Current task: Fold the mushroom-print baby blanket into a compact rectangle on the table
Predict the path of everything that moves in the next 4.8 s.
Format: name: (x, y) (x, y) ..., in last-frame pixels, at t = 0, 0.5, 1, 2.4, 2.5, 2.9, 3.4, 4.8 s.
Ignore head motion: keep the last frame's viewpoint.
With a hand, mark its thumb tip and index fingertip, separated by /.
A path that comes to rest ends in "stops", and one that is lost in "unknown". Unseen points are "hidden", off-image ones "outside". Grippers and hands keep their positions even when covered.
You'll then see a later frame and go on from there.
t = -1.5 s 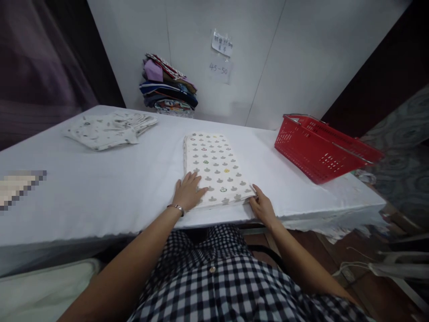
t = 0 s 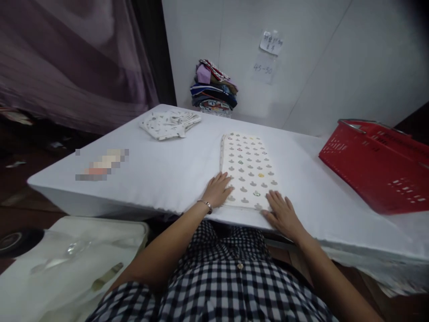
left hand: (232, 188)/(232, 179) (216, 199)/(218, 195) (221, 209)/(221, 206) (223, 204)/(228, 203) (222, 204)/(227, 204) (227, 197)/(226, 201) (232, 191)/(230, 178) (236, 140)/(228, 135)
right hand: (267, 212)/(268, 193) (252, 210)/(248, 198) (227, 204)/(223, 201) (229, 207)/(225, 206) (239, 204)/(233, 201) (259, 198)/(255, 189) (261, 188)/(262, 177) (248, 142)/(252, 138)

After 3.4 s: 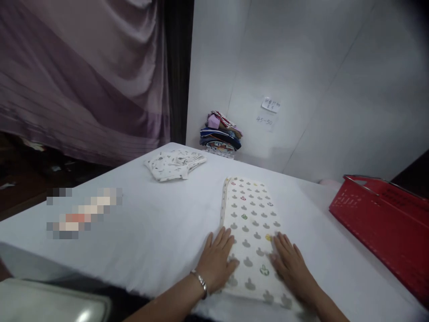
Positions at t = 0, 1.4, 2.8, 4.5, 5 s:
mushroom-print baby blanket: (251, 233) (249, 225) (254, 231) (261, 254) (313, 227)
left hand: (236, 262)/(234, 239) (241, 186)/(233, 179) (228, 228)/(226, 214) (228, 198)/(224, 196) (229, 169)/(228, 166)
right hand: (272, 256)/(272, 237) (253, 188)/(258, 184) (276, 244)/(277, 228) unknown

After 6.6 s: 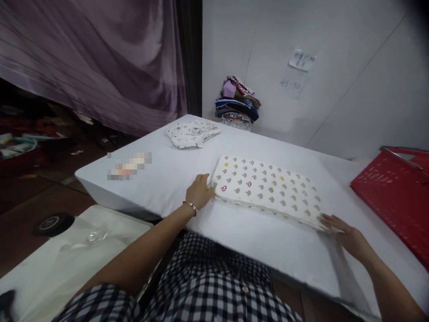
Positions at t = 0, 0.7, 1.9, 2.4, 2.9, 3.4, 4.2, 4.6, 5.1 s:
left hand: (216, 188)/(211, 175) (231, 194)/(230, 183) (213, 177)/(212, 177) (224, 181)/(225, 180) (219, 166)/(221, 167) (223, 157)/(224, 160) (222, 157)/(222, 154) stops

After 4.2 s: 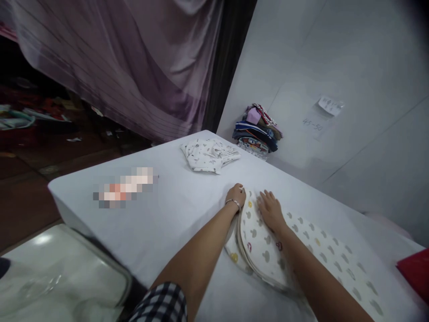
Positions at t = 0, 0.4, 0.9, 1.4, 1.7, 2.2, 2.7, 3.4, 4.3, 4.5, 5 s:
mushroom-print baby blanket: (305, 248) (304, 247) (304, 246) (302, 249) (305, 252) (309, 263) (313, 269) (317, 270) stops
left hand: (244, 191)/(243, 188) (246, 192)/(245, 186) (243, 192)/(242, 187) (242, 192)/(242, 189) (243, 192)/(242, 189) (231, 219)/(232, 218) (240, 236)/(234, 238) (234, 236)/(231, 232) (236, 227)/(232, 225) (236, 226)/(232, 230) (241, 224)/(236, 230)
right hand: (259, 201)/(260, 193) (249, 189)/(244, 188) (248, 193)/(242, 189) (242, 205)/(242, 194) (242, 207)/(242, 198) (236, 239)/(237, 221) (248, 240)/(246, 224) (246, 244)/(245, 227) (248, 248)/(249, 225) (246, 248)/(243, 228) (255, 243)/(255, 224)

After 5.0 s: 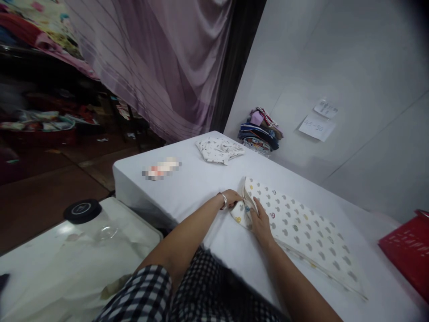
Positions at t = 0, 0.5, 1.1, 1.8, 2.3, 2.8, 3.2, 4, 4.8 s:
mushroom-print baby blanket: (297, 225) (297, 226) (296, 226) (294, 223) (293, 221) (293, 221) (288, 219) (285, 220) (283, 219)
left hand: (243, 199)/(239, 203) (243, 194)/(237, 205) (241, 201)/(237, 203) (247, 203)/(238, 202) (244, 202)/(238, 202) (241, 204)/(237, 202) (241, 201)/(236, 202) (239, 201)/(236, 201) (261, 203)/(252, 189)
right hand: (253, 209)/(254, 198) (241, 217)/(240, 203) (245, 203)/(244, 195) (251, 189)/(250, 192) (249, 189)/(249, 191) (244, 184)/(248, 179) (244, 196)/(247, 189) (307, 238)/(309, 230) (302, 214)/(306, 208)

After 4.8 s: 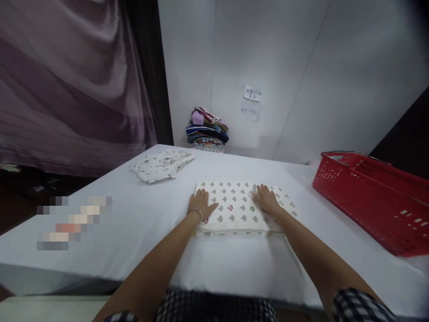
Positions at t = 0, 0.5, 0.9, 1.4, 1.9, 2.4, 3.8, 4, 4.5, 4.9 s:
mushroom-print baby blanket: (243, 207) (243, 206) (247, 207) (251, 210) stops
left hand: (217, 203)/(208, 192) (216, 203)/(209, 193) (217, 201)/(210, 192) (196, 217)/(194, 207) (190, 229)/(195, 228) (196, 226)/(199, 225) (194, 226)/(194, 230) (193, 225)/(195, 229) (196, 225)/(197, 228) (196, 225)/(198, 227)
right hand: (256, 195)/(258, 187) (262, 192)/(265, 187) (280, 209)/(281, 202) (302, 222)/(305, 216) (298, 222)/(302, 217) (248, 223)/(246, 218) (201, 232)/(200, 231) (200, 231)/(200, 231) (203, 226)/(202, 229) (201, 227)/(201, 228)

